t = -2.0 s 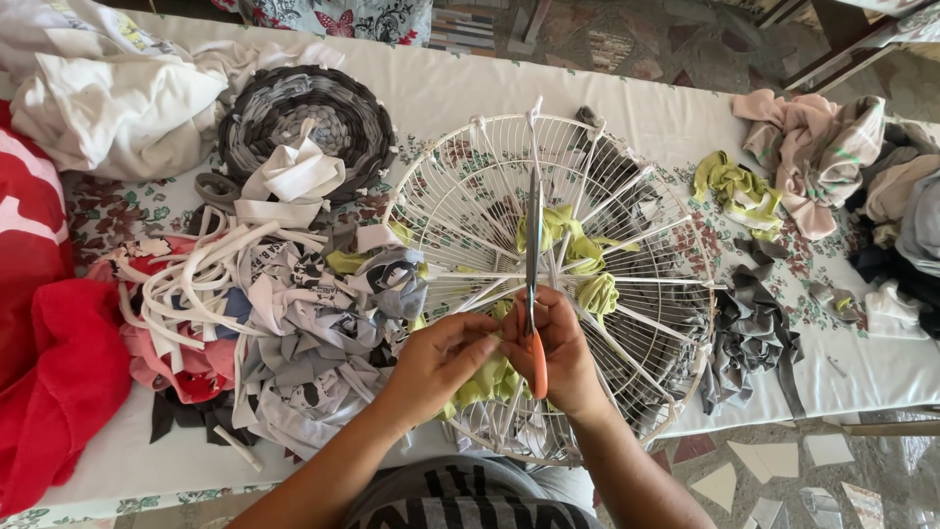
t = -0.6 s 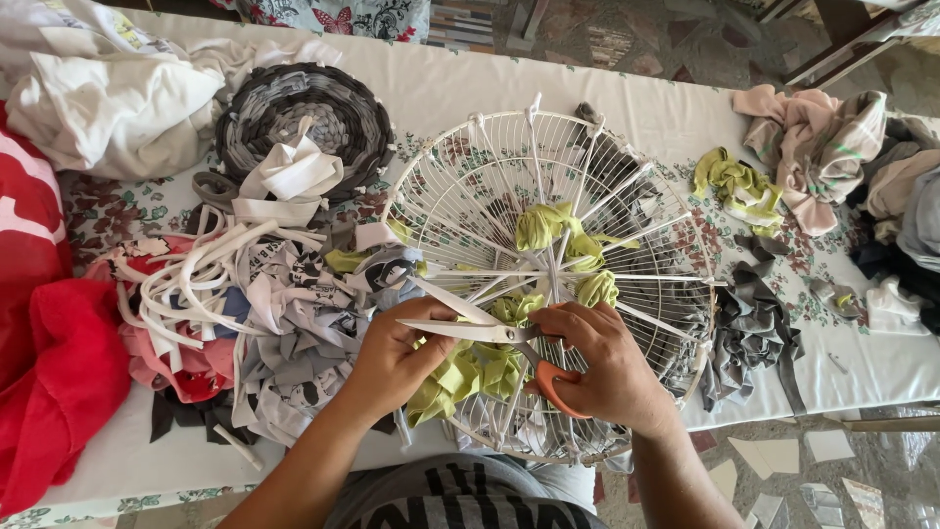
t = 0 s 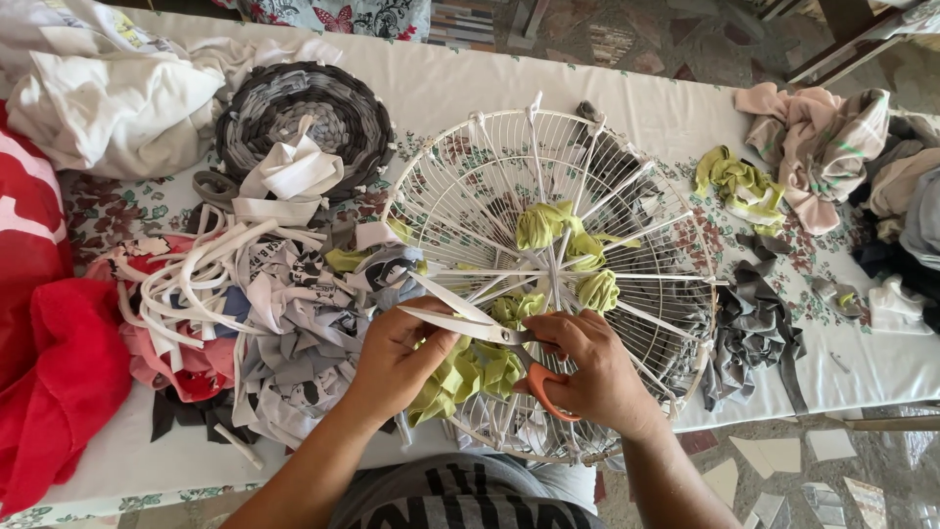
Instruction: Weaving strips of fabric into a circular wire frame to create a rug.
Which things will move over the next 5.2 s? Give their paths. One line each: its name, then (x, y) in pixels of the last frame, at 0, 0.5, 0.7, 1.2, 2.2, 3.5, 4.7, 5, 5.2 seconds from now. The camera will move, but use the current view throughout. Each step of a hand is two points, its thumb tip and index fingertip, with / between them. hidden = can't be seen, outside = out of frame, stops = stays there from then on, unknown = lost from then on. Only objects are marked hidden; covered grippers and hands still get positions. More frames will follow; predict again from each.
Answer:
orange-handled scissors: (508, 336) (506, 335) (505, 334) (510, 289) stops
lime green fabric strip: (457, 372) (457, 372) (459, 371) (469, 368) (512, 326) (493, 342) (533, 324) (552, 338) (548, 334)
left hand: (458, 332)/(462, 331) (453, 331)/(461, 328) (455, 326)/(462, 319) (476, 336)/(483, 334) (429, 340)/(419, 377) (457, 301)/(456, 328) (522, 344)/(506, 379) (542, 385)/(513, 409) (533, 375)/(511, 401)
right hand: (511, 382)/(521, 323) (507, 379)/(520, 327) (505, 377)/(519, 325) (531, 326)/(535, 301) (650, 246)/(647, 249) (565, 290)/(542, 293) (598, 232)/(598, 264) (619, 220)/(608, 244) (627, 210)/(610, 234)

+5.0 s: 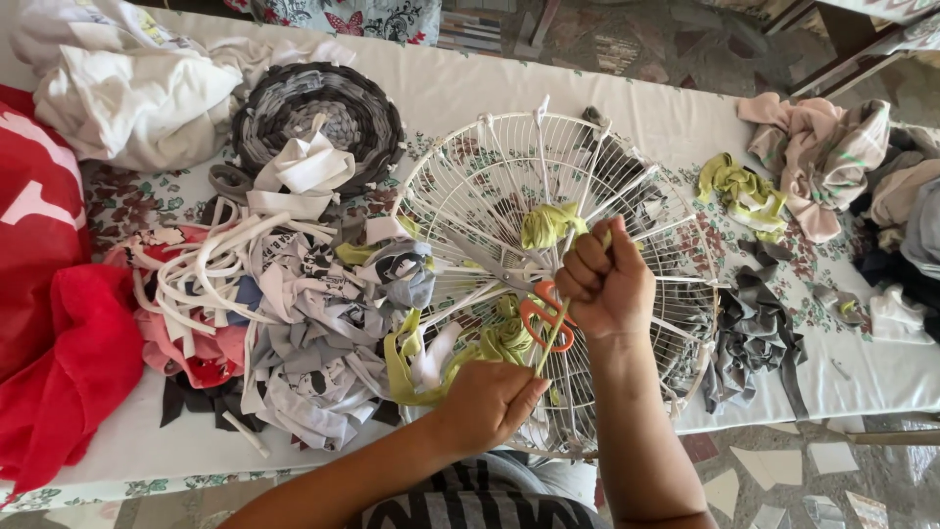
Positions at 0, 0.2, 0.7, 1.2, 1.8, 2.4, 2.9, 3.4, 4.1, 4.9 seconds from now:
lime green fabric strip: (554, 335) (550, 332) (539, 316) (501, 313) (543, 328) (539, 345) (532, 320) (506, 338) (509, 342) (497, 333)
left hand: (543, 382)/(515, 406) (535, 372)/(513, 398) (516, 342)/(507, 366) (482, 315)/(476, 342) (543, 374)/(520, 393) (522, 369)/(518, 381) (506, 348)/(499, 367) (488, 349)/(484, 367) (495, 347)/(494, 361) (485, 331)/(482, 348)
right hand: (620, 220)/(610, 243) (628, 210)/(611, 233) (611, 256)/(599, 289) (514, 325)/(528, 282) (598, 224)/(593, 234) (618, 248)/(614, 284) (555, 305)/(556, 327) (534, 336)/(511, 329) (518, 350)/(517, 347) (510, 337)/(515, 353)

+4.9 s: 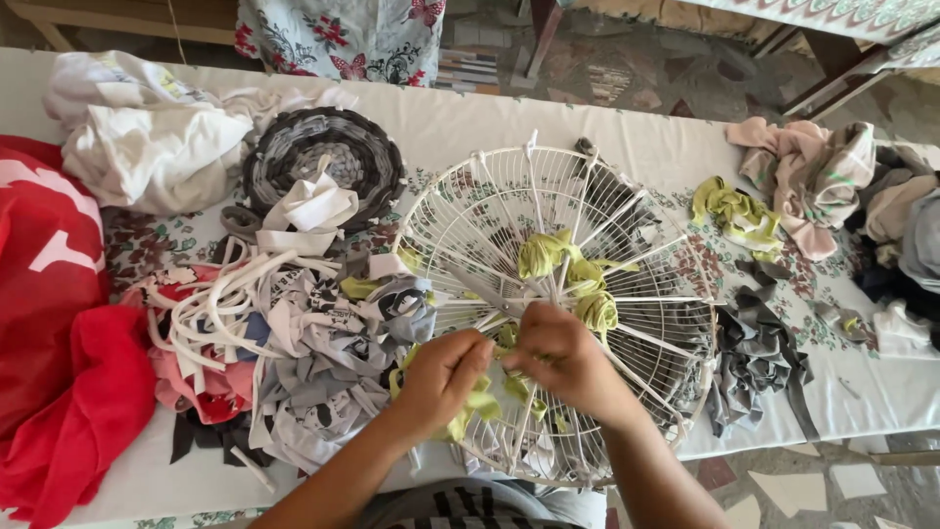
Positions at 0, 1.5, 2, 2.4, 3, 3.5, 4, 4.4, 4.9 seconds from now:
lime green fabric strip: (498, 354) (495, 378) (559, 340) (521, 373) (541, 343) (478, 333) (476, 371) (488, 370) (396, 358)
left hand: (487, 353)/(485, 369) (473, 360)/(468, 385) (530, 400)/(506, 423) (460, 375)/(446, 399) (550, 364)/(547, 333) (493, 321)/(481, 322) (472, 345)/(468, 324) (516, 360)/(524, 341) (399, 344)/(390, 331)
right hand: (510, 358)/(516, 373) (501, 402)/(495, 390) (598, 251)/(608, 283) (579, 270)/(569, 270) (560, 357)/(526, 274) (481, 390)/(504, 355) (529, 356)/(522, 365) (527, 357)/(529, 358) (499, 373)/(465, 366)

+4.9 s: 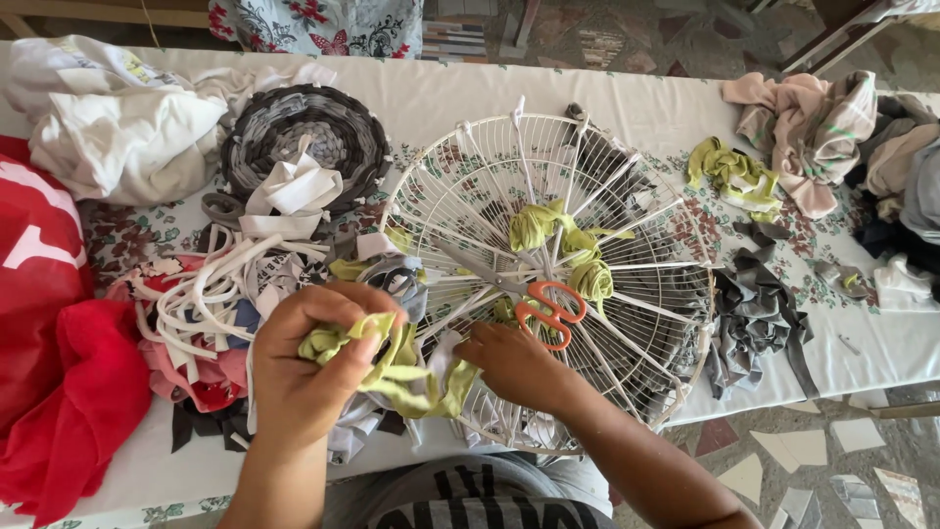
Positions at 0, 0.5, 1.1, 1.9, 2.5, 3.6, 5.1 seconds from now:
lime green fabric strip: (373, 357) (482, 336) (534, 318) (526, 328) (491, 342) (487, 360) (483, 362)
left hand: (377, 341)/(365, 329) (435, 337)/(439, 337) (425, 311)/(431, 286) (451, 338)/(456, 316) (433, 316)/(459, 313) (492, 345)/(492, 328) (470, 320)/(477, 306)
right hand: (492, 358)/(456, 352) (534, 323)/(522, 313) (632, 248)/(637, 230) (569, 326)/(560, 321) (535, 308)/(527, 295) (488, 338)/(491, 311) (546, 329)/(539, 299)

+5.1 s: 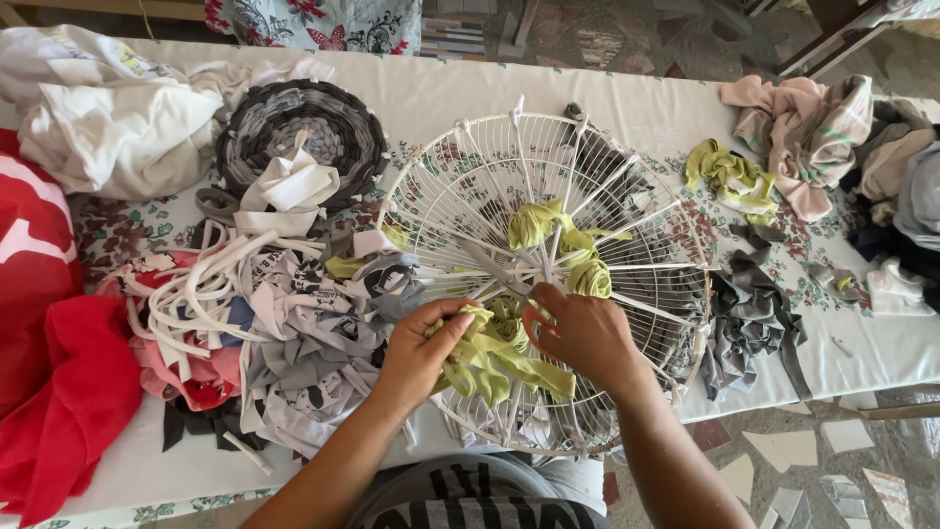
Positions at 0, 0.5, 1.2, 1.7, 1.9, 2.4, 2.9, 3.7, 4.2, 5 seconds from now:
orange-handled scissors: (517, 288) (531, 328) (520, 337) (519, 337) (519, 336) (522, 339) (519, 340) (518, 305) (512, 289) (541, 280)
lime green fabric strip: (482, 360) (466, 349) (463, 346) (464, 346) (462, 346) (459, 346) (457, 348) (448, 345) (470, 348) (487, 354)
left hand: (470, 318)/(476, 304) (439, 305)/(439, 284) (446, 312)/(426, 262) (449, 316)/(435, 268) (446, 315)/(434, 271) (449, 313)/(438, 275) (441, 312)/(444, 310) (441, 318)/(444, 305) (484, 338)/(473, 330) (499, 347)/(502, 317)
right hand: (545, 328)/(538, 298) (551, 384)/(531, 318) (550, 394)/(519, 331) (551, 390)/(524, 334) (553, 387)/(529, 336) (548, 382)/(533, 341) (530, 389)/(525, 338) (523, 341)/(515, 295) (490, 335)/(503, 277) (504, 339)/(512, 285)

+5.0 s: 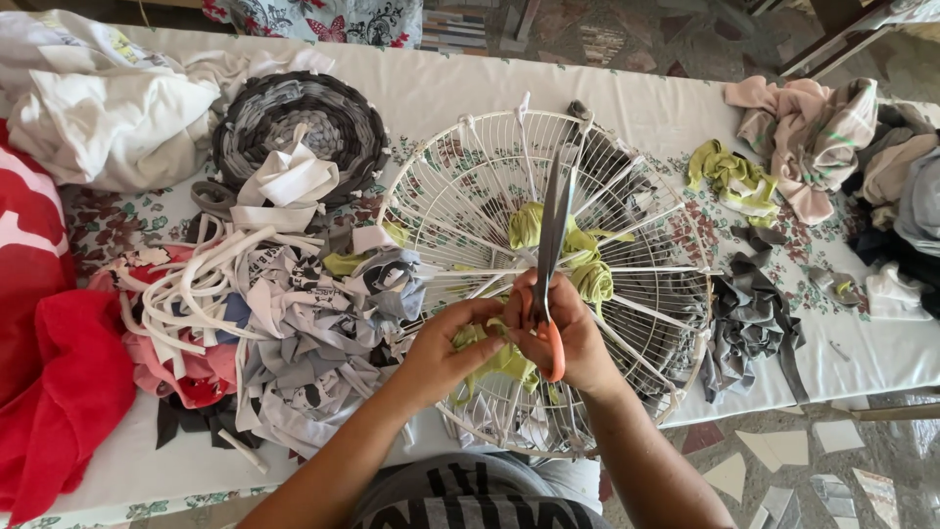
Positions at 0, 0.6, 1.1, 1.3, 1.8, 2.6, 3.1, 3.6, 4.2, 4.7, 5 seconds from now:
orange-handled scissors: (545, 279) (530, 310) (523, 338) (519, 340) (527, 322) (499, 315) (524, 288) (514, 328) stops
lime green fabric strip: (489, 353) (487, 351) (482, 354) (476, 359) (484, 357) (489, 362) (492, 356) (464, 356) stops
left hand: (501, 346)/(505, 316) (485, 336)/(493, 321) (487, 332)/(497, 327) (485, 329)/(495, 326) (486, 338)/(492, 326) (491, 342)/(498, 336) (494, 353)/(497, 341) (466, 331)/(471, 327) (465, 328)/(469, 330) (457, 325)/(462, 327) (457, 327)/(460, 329)
right hand: (507, 338)/(516, 284) (506, 330)/(520, 291) (499, 330)/(509, 310) (498, 333)/(508, 308) (503, 339)/(511, 299) (505, 335)/(501, 297) (506, 347)/(506, 285) (522, 378)/(526, 312) (520, 372)/(524, 314) (514, 375)/(519, 316) (512, 374)/(519, 318)

